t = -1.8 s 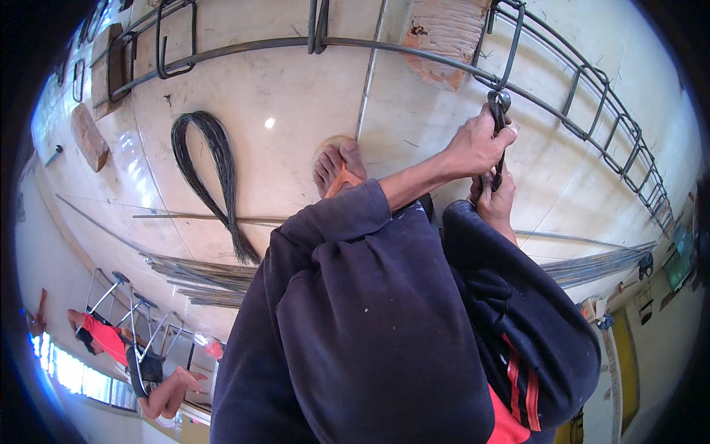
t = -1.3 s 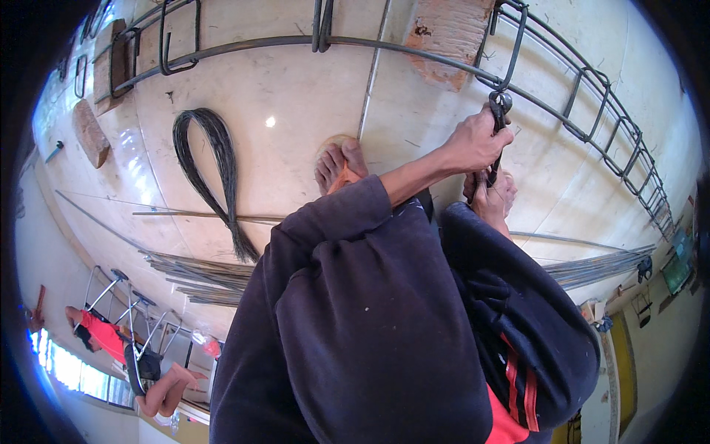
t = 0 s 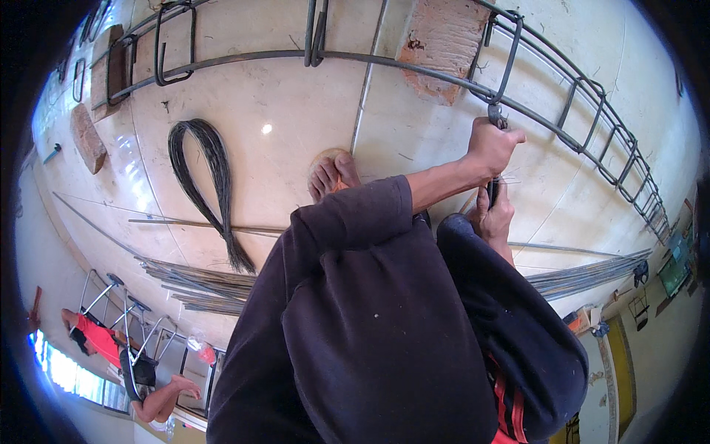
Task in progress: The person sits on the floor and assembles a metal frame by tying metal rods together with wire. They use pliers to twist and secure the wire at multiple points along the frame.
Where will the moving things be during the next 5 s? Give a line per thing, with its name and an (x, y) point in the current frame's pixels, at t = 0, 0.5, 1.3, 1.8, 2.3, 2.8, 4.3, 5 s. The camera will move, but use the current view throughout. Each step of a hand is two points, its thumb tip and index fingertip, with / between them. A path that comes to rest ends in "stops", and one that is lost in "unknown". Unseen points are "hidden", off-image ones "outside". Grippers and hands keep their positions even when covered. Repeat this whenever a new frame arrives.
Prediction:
black steel pliers: (494, 159) (491, 158) (496, 174) (497, 164) (503, 175) (503, 163) (505, 170) (498, 168)
small bunch of short tie wires: (506, 180) (503, 177) hidden hidden (517, 190) hidden hidden hidden
left hand: (519, 134)/(506, 146) (518, 129)/(504, 141) (525, 135)/(508, 140) (522, 132)/(512, 139) (532, 137)/(516, 141) (531, 136)/(519, 138) (526, 122)/(516, 138) (510, 115)/(500, 132)
right hand: (478, 185)/(490, 173) (479, 183)/(487, 171) (507, 192)/(484, 206) (495, 206)/(506, 181) (519, 202)/(494, 201) (508, 209)/(505, 185) (502, 215)/(518, 194) (497, 213)/(504, 192)

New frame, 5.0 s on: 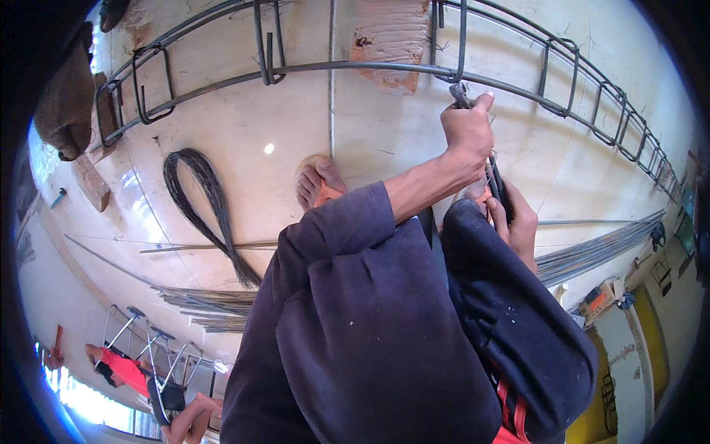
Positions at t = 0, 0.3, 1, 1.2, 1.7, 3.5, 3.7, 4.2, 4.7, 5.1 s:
black steel pliers: (485, 150) (485, 149) (479, 148) (473, 154) (481, 151) (495, 137) stops
small bunch of short tie wires: hidden hidden hidden hidden hidden (439, 72) (355, 51) (338, 84) (402, 96) (328, 93)
left hand: (490, 94)/(482, 113) (506, 111)/(494, 122) (499, 105)/(486, 114) (490, 100)/(482, 111) (488, 119)/(468, 113) (432, 98)/(445, 88) (355, 63)/(380, 53) (334, 92)/(353, 83) (385, 91)/(398, 84) (352, 108)/(370, 104)
right hand: (493, 197)/(497, 175) (497, 186)/(479, 196) (500, 180)/(481, 200) (487, 189)/(463, 198) (498, 195)/(472, 197) (439, 146)/(411, 125) (429, 127)/(393, 113) (390, 152)/(368, 136) (426, 150)/(376, 127) (321, 164)/(296, 159)

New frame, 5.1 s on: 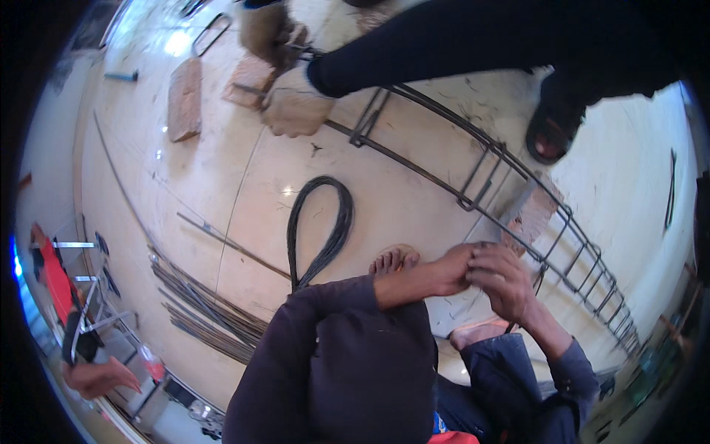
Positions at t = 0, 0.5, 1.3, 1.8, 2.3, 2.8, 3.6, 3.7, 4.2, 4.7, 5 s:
black steel pliers: (535, 289) (535, 289) (535, 289) (529, 293) (542, 307) (440, 242) (424, 213) (422, 216) (458, 247) (478, 280) (477, 302)
small bunch of short tie wires: (490, 236) (446, 205) (461, 171) hidden hidden hidden hidden hidden (472, 164) (466, 186) (462, 201)
left hand: (490, 249)/(499, 252) (450, 216)/(451, 218) (471, 193)/(454, 186) (464, 207)/(451, 192) (468, 204)/(450, 188) (476, 188)/(462, 171) (469, 187)/(451, 168) (472, 188)/(453, 170) (474, 192)/(455, 181) (483, 188)/(468, 176) (465, 212)/(472, 219)
right hand: (481, 280)/(475, 271) (442, 236)/(436, 231) (522, 292)/(545, 282) (517, 307)/(538, 300) (541, 335)/(544, 326) (442, 277)/(448, 259) (417, 236)/(422, 222) (418, 244)/(422, 229) (441, 273)/(433, 264) (465, 305)/(474, 296) (468, 322)/(481, 314)

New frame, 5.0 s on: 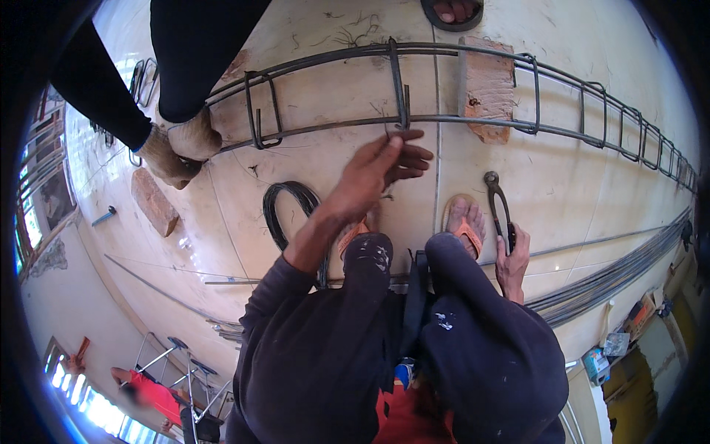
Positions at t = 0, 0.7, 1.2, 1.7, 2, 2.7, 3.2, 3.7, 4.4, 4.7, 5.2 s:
small bunch of short tie wires: (388, 127) (392, 147) (391, 162) (379, 116) hidden hidden hidden hidden hidden hidden hidden
single short tie wire: hidden hidden hidden (393, 136) (395, 133) (393, 133) (395, 130) (403, 111) (405, 112) (408, 107) (403, 120)
left hand: (395, 136)/(418, 135) (402, 148)/(419, 148) (400, 159)/(410, 165) (377, 132)/(374, 125) (399, 115)/(386, 122) (400, 120)/(389, 116) stops
right hand: (503, 237)/(513, 222) (417, 194)/(407, 186) (407, 198)/(396, 202) (397, 155)/(387, 154) (396, 147)/(388, 143) (391, 145)/(386, 143) (401, 145)/(399, 145) (426, 105)/(416, 102) (424, 128)/(414, 106) (415, 153)/(417, 121) (411, 132)/(413, 121)

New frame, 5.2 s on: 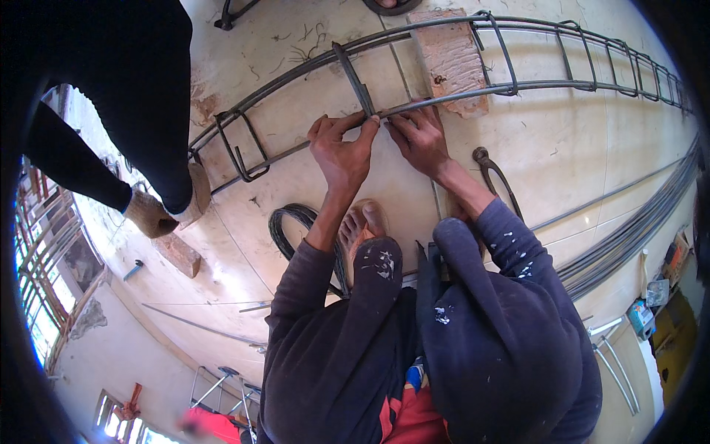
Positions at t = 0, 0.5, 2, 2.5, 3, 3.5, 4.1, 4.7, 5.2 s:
left hand: (375, 122)/(362, 118) (376, 125)/(369, 119) (382, 131)/(377, 124) (374, 127)/(375, 115) (373, 118)/(381, 77) (330, 130)/(333, 114) (388, 148)/(383, 133) (368, 144)/(368, 133) (367, 133)/(382, 129)
right hand: (392, 127)/(390, 115) (389, 133)/(387, 125) (394, 121)/(385, 112) (392, 138)/(393, 132) (378, 124)/(384, 136) (388, 113)/(383, 134) (404, 140)/(410, 133) (385, 118)/(393, 113) (394, 118)/(388, 126)

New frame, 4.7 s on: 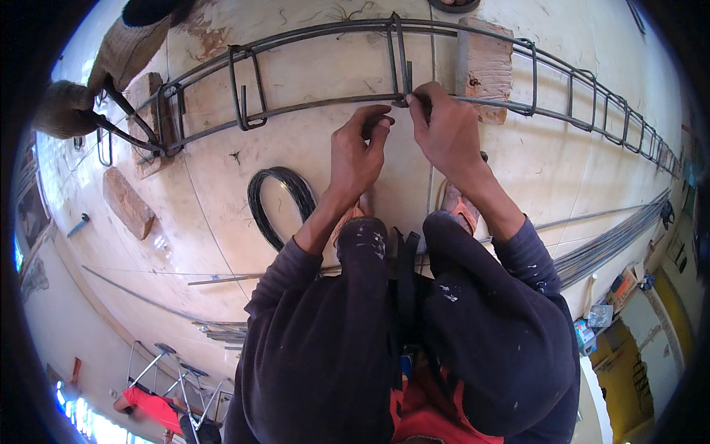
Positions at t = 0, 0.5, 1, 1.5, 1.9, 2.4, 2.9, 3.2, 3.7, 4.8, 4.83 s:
black steel pliers: (489, 182) (489, 182) (489, 182) (497, 182) (485, 144) (457, 120) (444, 127) (439, 129) (447, 137) (439, 117) (437, 116)
single short tie wire: (404, 103) (403, 110) (404, 107) (411, 106) (413, 102) (423, 99) (424, 102) (424, 102) (427, 101) (420, 105) (418, 103)
left hand: (384, 122)/(383, 111) (386, 110)/(398, 111) (392, 112)/(397, 112) (404, 125)/(402, 116) (412, 111)/(410, 109) (419, 110)/(418, 109) (429, 116)/(424, 113) (428, 116)/(424, 113) (427, 115)/(423, 115) (414, 112)/(409, 107) (415, 112)/(409, 107)
right hand: (410, 101)/(418, 98) (417, 103)/(408, 109) (486, 170)/(504, 156) (491, 213)/(492, 203) (504, 178)/(498, 158) (521, 143)/(502, 112) (514, 154)/(488, 118) (512, 161)/(482, 117) (491, 172)/(475, 132) (523, 130)/(484, 97) (523, 124)/(481, 92)

